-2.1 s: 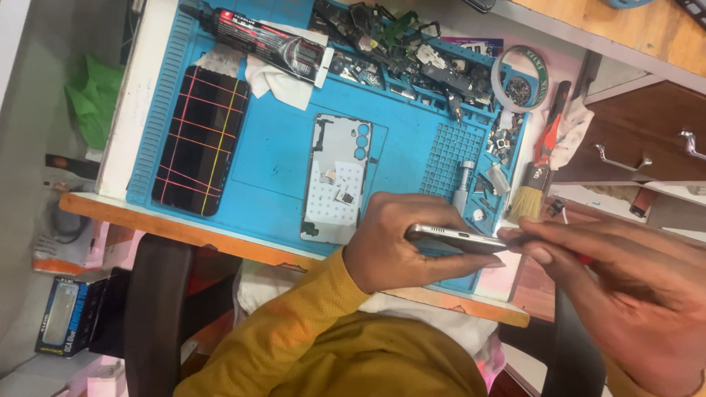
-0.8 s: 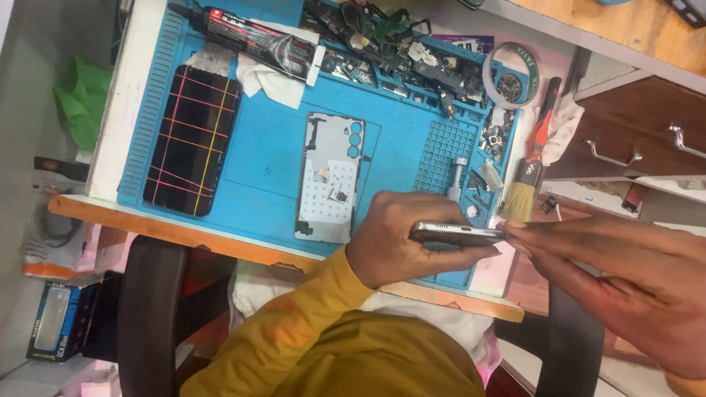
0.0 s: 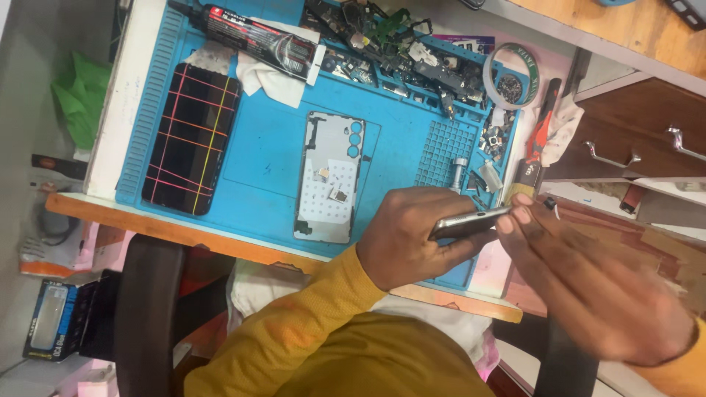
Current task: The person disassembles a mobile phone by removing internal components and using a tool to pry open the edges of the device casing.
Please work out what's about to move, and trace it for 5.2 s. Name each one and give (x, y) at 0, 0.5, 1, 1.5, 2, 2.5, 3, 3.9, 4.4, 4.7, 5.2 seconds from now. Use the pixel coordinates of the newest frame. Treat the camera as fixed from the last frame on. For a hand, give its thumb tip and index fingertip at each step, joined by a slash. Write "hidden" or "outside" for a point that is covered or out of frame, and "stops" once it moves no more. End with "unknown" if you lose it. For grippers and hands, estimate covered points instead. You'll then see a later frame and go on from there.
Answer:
smartphone body with screen: (469, 223) (459, 221) (454, 221) (454, 232) (454, 222) (452, 222) (451, 223) (448, 220) (450, 224) (455, 226) (444, 229)
thin metal pry tool: hidden (511, 215) (504, 215) (504, 211) (505, 207) (502, 217) (497, 214) (488, 208) (500, 215) (507, 219) hidden
left hand: (492, 237)/(475, 221) (486, 243)/(466, 222) (481, 242)/(469, 222) (488, 249)/(471, 227) (485, 242)/(462, 226) (483, 243)/(463, 225) (481, 241)/(466, 223) (482, 237)/(464, 223) (481, 246)/(467, 222) (486, 248)/(468, 226) (483, 248)/(459, 230)
right hand: (549, 253)/(515, 215) (550, 220)/(530, 194) (532, 220)/(521, 190) (537, 253)/(508, 215) (546, 226)/(525, 189) (529, 213)/(514, 190) (538, 228)/(520, 215) (521, 208)/(505, 190) (553, 210)/(547, 196) (533, 226)/(529, 197) (508, 240)/(490, 217)

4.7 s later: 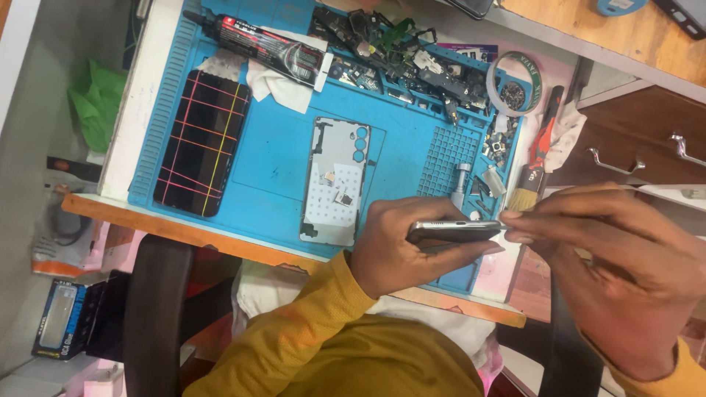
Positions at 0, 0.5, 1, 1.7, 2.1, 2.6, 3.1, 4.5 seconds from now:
smartphone body with screen: (455, 232) (443, 234) (443, 233) (448, 237) (472, 224) (449, 168) (362, 189) (316, 191)
thin metal pry tool: (504, 225) hidden hidden hidden hidden (596, 223) hidden (426, 248)
left hand: (485, 253)/(467, 232) (481, 253)/(458, 235) (476, 249)/(455, 232) (478, 273)/(462, 235) (481, 262)/(438, 143) (421, 199)/(367, 136) (376, 167)/(364, 157) (337, 177)/(296, 141)
right hand: (529, 232)/(524, 204) (505, 245)/(487, 222) (504, 278)/(477, 229) (500, 227)/(494, 205) (481, 237)/(521, 207) (495, 218)/(560, 236) (458, 229)/(443, 240) (432, 256)/(443, 240)

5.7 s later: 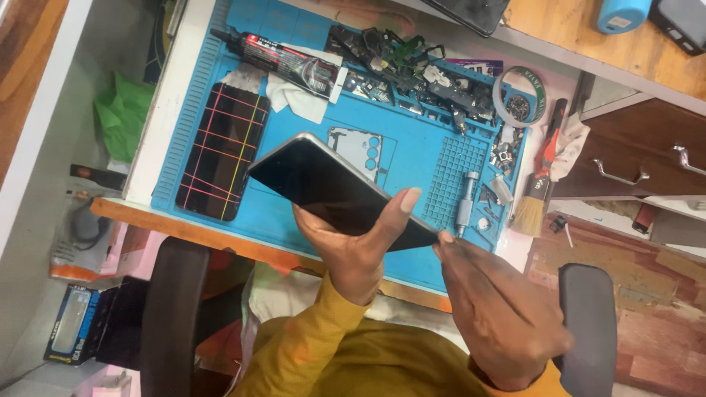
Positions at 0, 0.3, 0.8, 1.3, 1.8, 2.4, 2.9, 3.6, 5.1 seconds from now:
smartphone body with screen: (340, 193) (347, 185) (356, 185) (358, 196) (362, 197) (360, 196) (370, 199) (389, 209) (383, 186)
thin metal pry tool: (431, 249) (429, 251) (449, 251) (442, 250) hidden hidden hidden (446, 240) (464, 226)
left hand: (415, 200)/(355, 170) (394, 186)/(350, 155) (392, 180)/(357, 157) (403, 193)/(365, 161) (412, 201)/(372, 170) (413, 210)/(385, 180) (401, 197)/(382, 169) (385, 191)/(382, 166) (350, 169)/(358, 145)
right hand: (452, 241)/(459, 235) (441, 254)/(438, 236) (464, 256)/(472, 241) (447, 257)/(456, 235) (448, 246)/(459, 235) (439, 236)/(448, 225) (444, 237)/(459, 224) (455, 239)/(456, 225) (434, 239)/(459, 193)

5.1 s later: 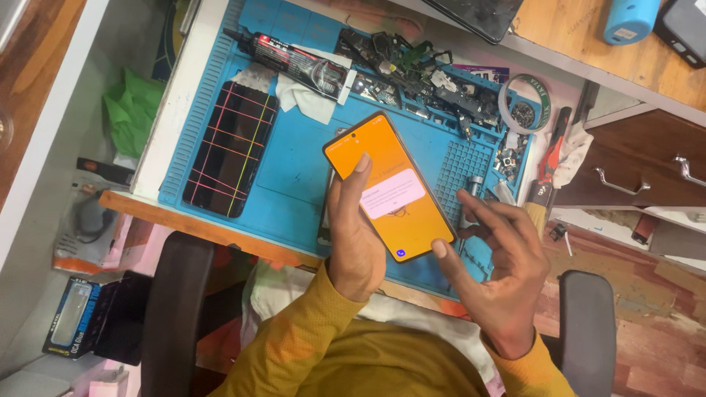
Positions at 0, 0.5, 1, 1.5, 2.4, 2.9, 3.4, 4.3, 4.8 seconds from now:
smartphone body with screen: (389, 187) (394, 186) (414, 202) (399, 193) (395, 211) (399, 216) (413, 215) (406, 216) (421, 223)
thin metal pry tool: (468, 229) (473, 224) (474, 215) (463, 223) (444, 236) hidden hidden (442, 227) (464, 212)
left hand: (357, 169)/(366, 147) (362, 170)/(372, 149) (386, 188)/(402, 156) (364, 180)/(378, 150) (427, 207)/(404, 181) (423, 207)/(410, 184) (422, 191)/(414, 167) (452, 259)/(387, 146) (466, 268)/(385, 150)
right hand: (438, 242)/(464, 196) (445, 237)/(471, 187) (438, 214)/(470, 161) (450, 254)/(464, 180) (450, 242)/(458, 221) (450, 229)/(457, 233) (464, 217)/(462, 202) (445, 234)/(452, 217) (475, 213)/(488, 193)

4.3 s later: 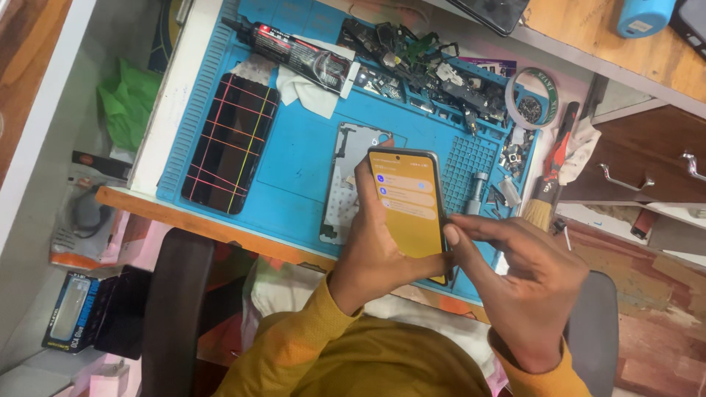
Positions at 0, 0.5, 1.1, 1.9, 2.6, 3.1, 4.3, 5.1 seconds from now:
smartphone body with screen: (410, 214) (426, 221) (421, 222) (422, 224) (428, 230) (426, 232) (416, 229) (426, 229)
thin metal pry tool: (448, 226) (472, 211) (464, 216) (465, 215) (468, 220) (469, 224) (454, 213) (463, 210)
left hand: (458, 259)/(391, 140) (473, 269)/(390, 144) (468, 264)/(388, 145) (470, 266)/(396, 160) (466, 274)/(421, 173) (465, 278)/(422, 168) (461, 267)/(412, 166) (480, 261)/(421, 169)
right hand: (451, 233)/(459, 215) (484, 212)/(497, 191) (476, 216)/(491, 200) (473, 215)/(482, 199) (478, 226)/(488, 211) (482, 227)/(493, 209) (463, 212)/(474, 205) (461, 210)/(464, 213)

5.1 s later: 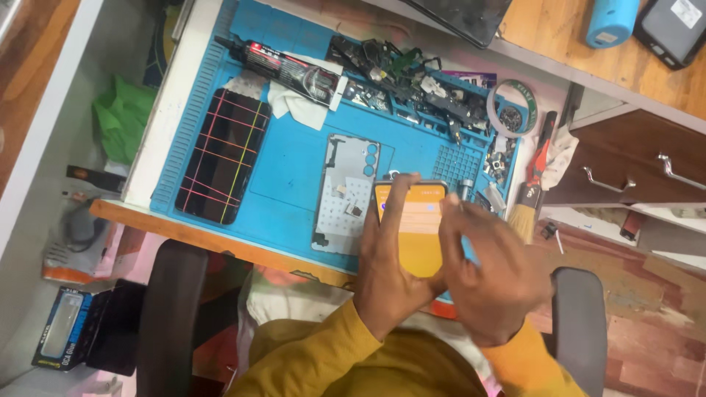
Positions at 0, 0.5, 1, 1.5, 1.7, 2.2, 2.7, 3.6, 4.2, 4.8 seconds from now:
smartphone body with screen: (415, 232) (414, 232) (394, 234) (324, 234) (310, 236) (226, 201) (247, 192) (264, 211) (391, 207) (400, 210)
silver phone midframe: hidden hidden (427, 222) (357, 222) (353, 218) (341, 200) (338, 194) stops
thin metal pry tool: (448, 212) (452, 210) (462, 207) (446, 200) stops
triple camera lens cover: (394, 174) (394, 174) (394, 174) (394, 174) (394, 174) (394, 174) (380, 179) (335, 204) (342, 221) hidden
left hand: (466, 260)/(407, 175) (446, 273)/(410, 174) (417, 271)/(373, 148) (345, 272)/(304, 145) (324, 272)/(294, 143) (217, 208)/(207, 95) (244, 183)/(238, 97) (281, 236)/(272, 111) (398, 223)/(354, 145) (384, 202)/(379, 187)
right hand: (447, 211)/(448, 214) (463, 204)/(464, 188) (464, 192)/(460, 177) (409, 230)/(398, 215) (383, 252)/(379, 244) (377, 222)/(374, 220) (390, 198)/(398, 165) (364, 195)/(365, 175) (400, 250)/(395, 229) (399, 275)/(399, 236)

